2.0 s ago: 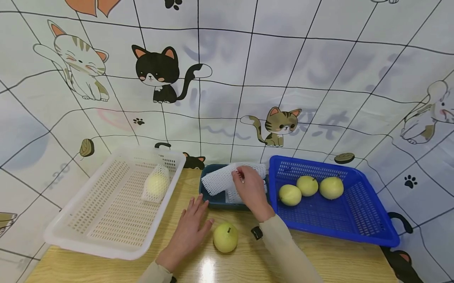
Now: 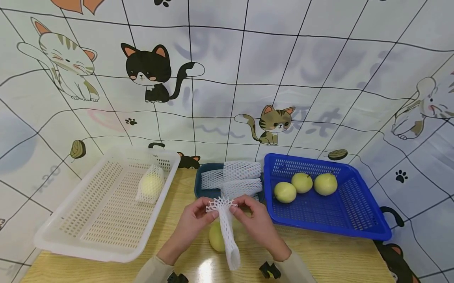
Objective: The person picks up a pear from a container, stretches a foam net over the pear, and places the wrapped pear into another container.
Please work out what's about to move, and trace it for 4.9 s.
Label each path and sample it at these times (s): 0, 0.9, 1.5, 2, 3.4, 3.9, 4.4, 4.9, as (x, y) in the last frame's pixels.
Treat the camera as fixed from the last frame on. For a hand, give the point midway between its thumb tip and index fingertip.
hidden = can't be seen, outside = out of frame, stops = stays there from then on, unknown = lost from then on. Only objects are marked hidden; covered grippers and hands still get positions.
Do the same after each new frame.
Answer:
white foam net: (228, 232) (228, 218) (227, 219) (224, 230) (223, 233) (224, 232) (223, 235) (224, 237)
left hand: (220, 210) (218, 203) (217, 207) (215, 217) (212, 225) stops
right hand: (233, 207) (239, 204) (239, 210) (235, 220) (234, 224) (236, 227) (237, 229) (239, 231)

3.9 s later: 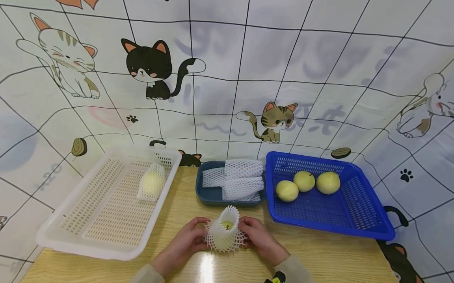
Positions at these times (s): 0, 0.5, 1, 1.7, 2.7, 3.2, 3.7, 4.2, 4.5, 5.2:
yellow pear: (223, 235) (223, 235) (225, 236) (224, 237) (225, 235) (224, 234) (224, 230) (221, 215) stops
white foam net: (225, 231) (224, 234) (225, 235) (224, 235) (225, 235) (224, 233) (224, 227) (221, 213) stops
left hand: (213, 226) (213, 228) (213, 226) (212, 228) (219, 231) (226, 234) (222, 224) (217, 213) (219, 212) (220, 210)
right hand: (238, 225) (239, 227) (240, 230) (248, 232) (234, 231) (227, 237) (230, 229) (235, 222) (235, 221) (233, 233)

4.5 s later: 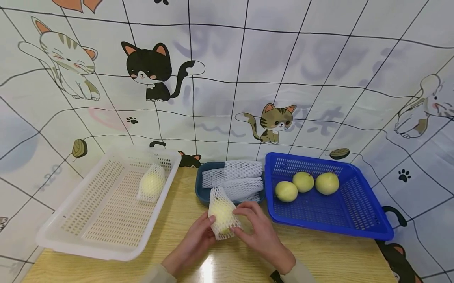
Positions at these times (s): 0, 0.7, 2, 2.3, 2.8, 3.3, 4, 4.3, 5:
yellow pear: (222, 215) (221, 214) (233, 213) (235, 212) (238, 210) (234, 212) (220, 213) (217, 212) (211, 209)
white foam net: (222, 214) (221, 212) (234, 213) (236, 212) (238, 209) (234, 211) (220, 212) (217, 210) (211, 208)
left hand: (219, 213) (220, 210) (223, 221) (224, 220) (226, 230) (220, 213) (220, 204) (216, 202) (210, 202)
right hand: (235, 222) (232, 234) (239, 208) (238, 211) (242, 208) (238, 209) (229, 220) (233, 223) (231, 225)

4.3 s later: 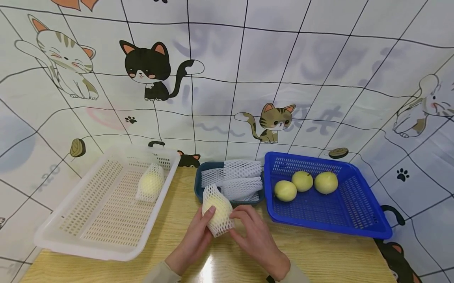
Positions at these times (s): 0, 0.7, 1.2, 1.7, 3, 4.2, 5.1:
yellow pear: (216, 211) (210, 209) (184, 199) (139, 180) (130, 170) hidden (128, 181)
white foam net: (216, 210) (210, 207) (184, 198) (139, 180) (131, 167) hidden (128, 179)
left hand: (216, 201) (210, 202) (185, 190) (138, 173) (128, 172) (144, 162) (230, 195)
right hand: (232, 222) (231, 225) (230, 217) (196, 221) (153, 246) (160, 241) (268, 210)

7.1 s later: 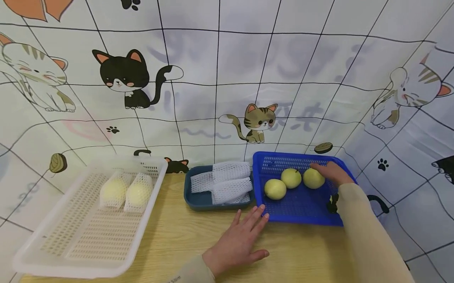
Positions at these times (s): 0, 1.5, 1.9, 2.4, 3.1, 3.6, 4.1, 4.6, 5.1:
yellow pear: (314, 178) (319, 164) (312, 173) (289, 188) (233, 228) (221, 237) (218, 239) (217, 238) (214, 237)
left hand: (271, 234) (270, 235) (270, 234) (239, 219) (196, 209) (193, 209) (193, 208) (193, 207) (190, 205)
right hand: (324, 164) (322, 160) (315, 168) (290, 184) (232, 228) (220, 237) (216, 239) (214, 236) (230, 219)

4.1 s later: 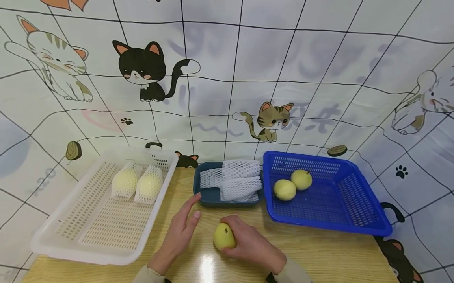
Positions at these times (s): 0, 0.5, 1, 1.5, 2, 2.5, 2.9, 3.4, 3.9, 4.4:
white foam net: (240, 186) (240, 186) (240, 186) (240, 186) (237, 189) (238, 190) (236, 189) (228, 199) (222, 208) (221, 210)
left hand: (203, 204) (202, 203) (200, 201) (200, 201) (199, 201) (199, 201) (199, 200) (205, 199) (212, 208) (206, 208)
right hand: (224, 236) (222, 233) (239, 218) (246, 185) (252, 185) (257, 184) (255, 183) (250, 194) (245, 202) (248, 201)

